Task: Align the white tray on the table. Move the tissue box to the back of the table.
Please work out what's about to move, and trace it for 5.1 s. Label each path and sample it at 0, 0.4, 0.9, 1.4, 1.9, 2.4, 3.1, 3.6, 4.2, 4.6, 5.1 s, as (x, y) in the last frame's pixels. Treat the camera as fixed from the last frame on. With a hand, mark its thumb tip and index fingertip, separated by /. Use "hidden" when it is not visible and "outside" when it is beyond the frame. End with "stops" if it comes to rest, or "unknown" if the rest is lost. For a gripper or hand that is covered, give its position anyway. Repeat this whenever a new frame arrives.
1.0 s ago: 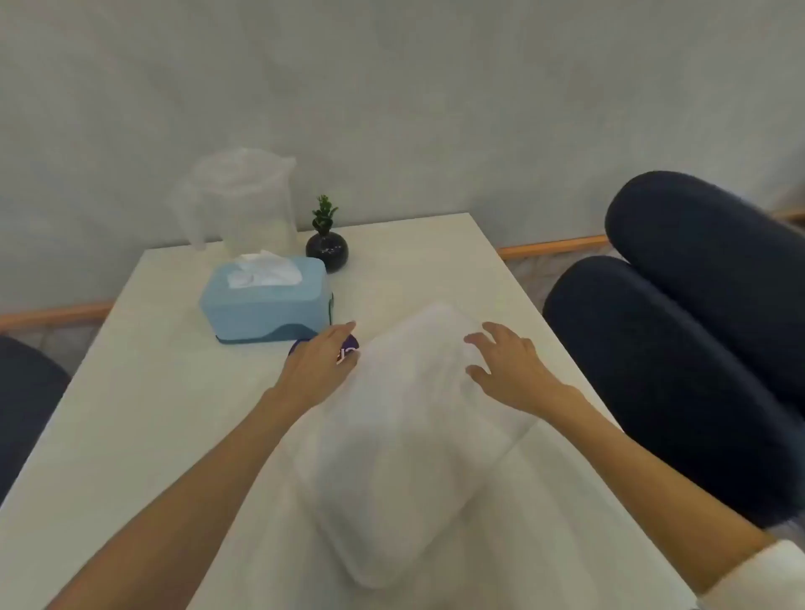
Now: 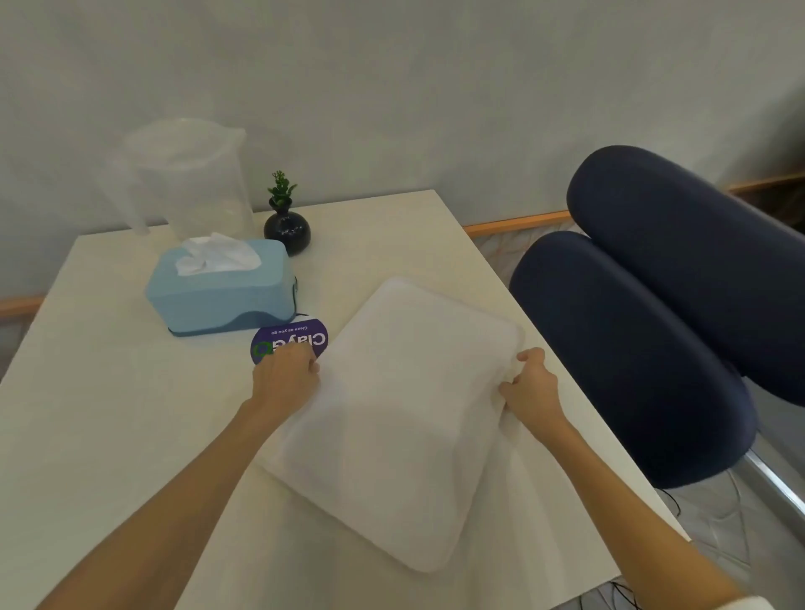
white rectangular tray: (400, 405) (442, 378) (458, 368) (460, 370) (463, 359) stops
light blue tissue box: (223, 287) (223, 287) (223, 287) (223, 287) (223, 287) (231, 287) (237, 289) (301, 243) (405, 227) (404, 220) (402, 205)
left hand: (311, 361)/(307, 360) (348, 384)/(345, 384) (378, 396)/(370, 398) (390, 402)/(381, 405) (255, 349)/(254, 348) (156, 278)/(145, 285) (160, 274)/(179, 292) (229, 243)/(234, 241) (366, 212)/(362, 226) (369, 200)/(368, 221) (370, 183)/(368, 209)
right hand: (509, 385)/(519, 358) (527, 334)/(523, 308) (526, 314)/(515, 296) (519, 313)/(510, 297) (387, 301)/(378, 292) (274, 270)/(291, 260) (246, 268)/(274, 253) (324, 222)/(346, 195) (430, 205)/(439, 192) (428, 196)/(434, 193) (425, 182)/(430, 184)

